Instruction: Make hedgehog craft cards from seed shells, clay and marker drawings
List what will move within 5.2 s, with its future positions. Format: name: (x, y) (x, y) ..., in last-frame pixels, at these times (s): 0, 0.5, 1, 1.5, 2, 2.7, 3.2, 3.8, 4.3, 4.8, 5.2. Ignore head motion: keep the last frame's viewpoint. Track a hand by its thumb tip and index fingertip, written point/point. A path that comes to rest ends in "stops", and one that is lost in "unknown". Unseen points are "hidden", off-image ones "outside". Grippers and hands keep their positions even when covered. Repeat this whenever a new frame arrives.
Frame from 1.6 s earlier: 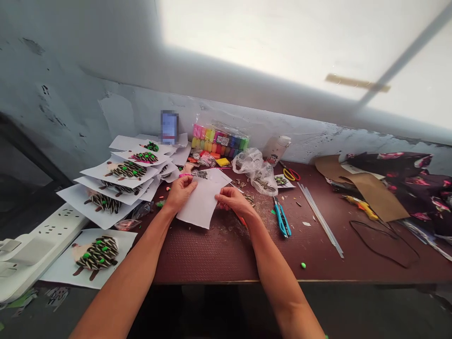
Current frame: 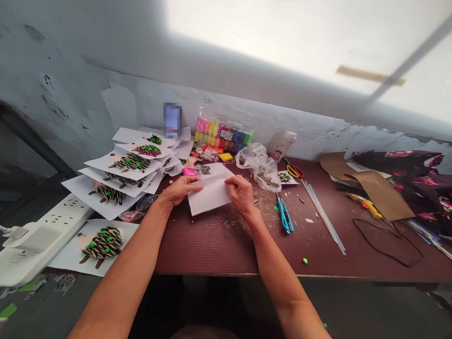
white paper sheet: (209, 193) (206, 204) (208, 201) (205, 201) (205, 201) (209, 200) (209, 198) (209, 201) (211, 194) (211, 197) (206, 198)
left hand: (205, 189)/(204, 185) (202, 193)/(205, 191) (202, 187)/(209, 181) (202, 208)/(207, 200) (201, 210)/(206, 197) (202, 209)/(207, 202) (204, 194)/(207, 188) (205, 190)/(204, 191) (204, 185)/(204, 185) (203, 190)/(204, 191) (192, 191)/(198, 195)
right hand: (231, 185)/(223, 185) (211, 196)/(206, 200) (202, 206)/(202, 206) (214, 204)/(208, 202) (221, 206)/(214, 206) (226, 192)/(228, 192) (224, 195)/(223, 193) (243, 188)/(242, 190) (250, 195)/(247, 198) (263, 202)/(261, 202) (268, 204)/(267, 202)

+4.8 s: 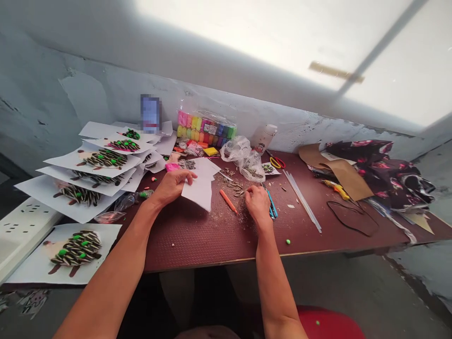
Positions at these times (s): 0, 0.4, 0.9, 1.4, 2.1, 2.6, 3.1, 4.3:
white paper sheet: (198, 190) (193, 192) (200, 199) (204, 200) (204, 200) (205, 201) (202, 195) (196, 192)
blue utility knife: (271, 204) (271, 204) (267, 197) (247, 195) (234, 195) (230, 186) (227, 188) (223, 191)
left hand: (189, 184)/(190, 185) (177, 186)/(184, 190) (198, 196)/(204, 188) (210, 207)/(209, 191) (201, 205)/(206, 194) (202, 199)/(210, 192) (209, 203)/(209, 199) (203, 205)/(214, 204)
right hand: (249, 191)/(247, 192) (254, 193)/(253, 191) (267, 201)/(269, 197) (245, 201)/(245, 193) (233, 197)/(234, 200) (228, 192)/(227, 193) (223, 194)/(222, 194) (216, 196)/(220, 197)

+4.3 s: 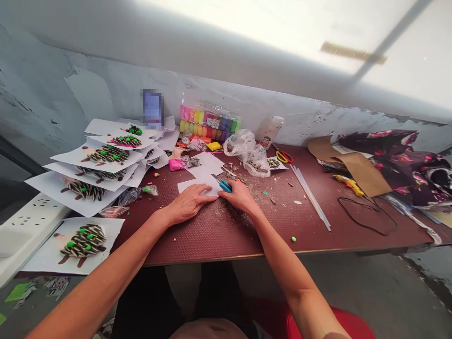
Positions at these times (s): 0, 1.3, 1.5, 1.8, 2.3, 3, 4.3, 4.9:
white paper sheet: (198, 187) (197, 190) (197, 190) (197, 190) (199, 190) (202, 196) (195, 185) (197, 183)
blue utility knife: (225, 186) (228, 188) (224, 190) (224, 189) (225, 189) (231, 188) (231, 196) (230, 198)
left hand: (206, 201)/(217, 199) (210, 205)/(214, 197) (209, 204)/(215, 197) (203, 207)/(209, 202) (206, 208)/(212, 201) (204, 199)/(209, 191) (200, 199)/(210, 194) (203, 197)/(214, 194)
right hand: (219, 192)/(224, 193) (226, 193)/(222, 192) (226, 195)/(223, 196) (226, 194)/(223, 194) (226, 194)/(222, 192) (231, 192)/(230, 186) (236, 201)/(231, 193) (236, 201)/(230, 195)

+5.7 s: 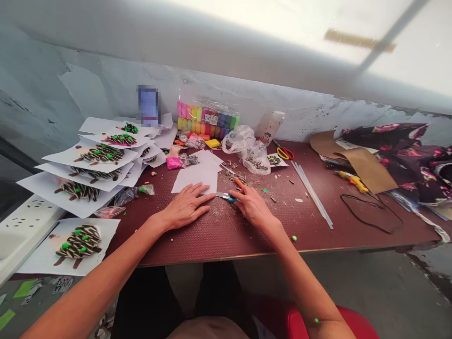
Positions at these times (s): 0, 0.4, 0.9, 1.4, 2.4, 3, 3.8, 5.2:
white paper sheet: (194, 181) (195, 181) (194, 181) (194, 182) (194, 182) (194, 181) (184, 188) (184, 196)
left hand: (210, 207)/(216, 196) (211, 209)/(215, 196) (211, 209)/(216, 196) (211, 210)/(216, 196) (212, 210)/(216, 196) (212, 209)/(216, 195) (199, 194)/(202, 193) (208, 185)/(210, 187)

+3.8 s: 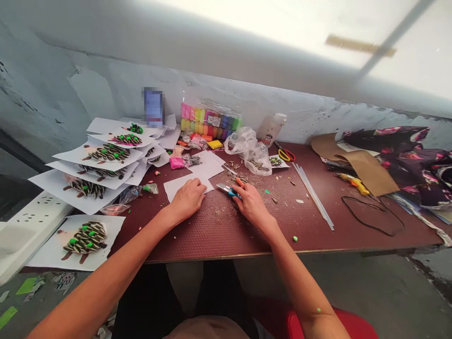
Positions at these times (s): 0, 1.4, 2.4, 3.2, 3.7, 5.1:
white paper sheet: (186, 187) (187, 195) stops
left hand: (201, 194)/(204, 193) (210, 186)/(212, 187) (211, 186)/(213, 186) (208, 188)/(217, 189) (209, 189)/(218, 189) (209, 194)/(217, 189)
right hand: (234, 197)/(229, 189) (232, 197)/(229, 189) (230, 197)/(226, 191) (230, 199)/(227, 195) (229, 199)/(227, 196) (227, 203)/(224, 198)

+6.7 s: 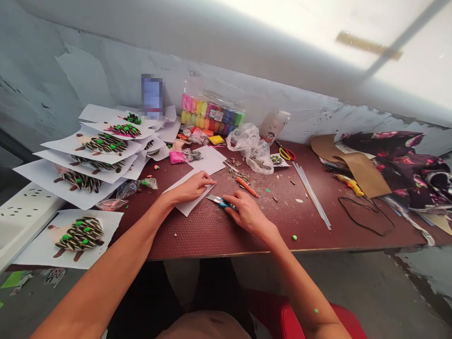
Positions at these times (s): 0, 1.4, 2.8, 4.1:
blue utility knife: (222, 202) (230, 191) stops
right hand: (226, 208)/(222, 201) (234, 197)/(230, 190) stops

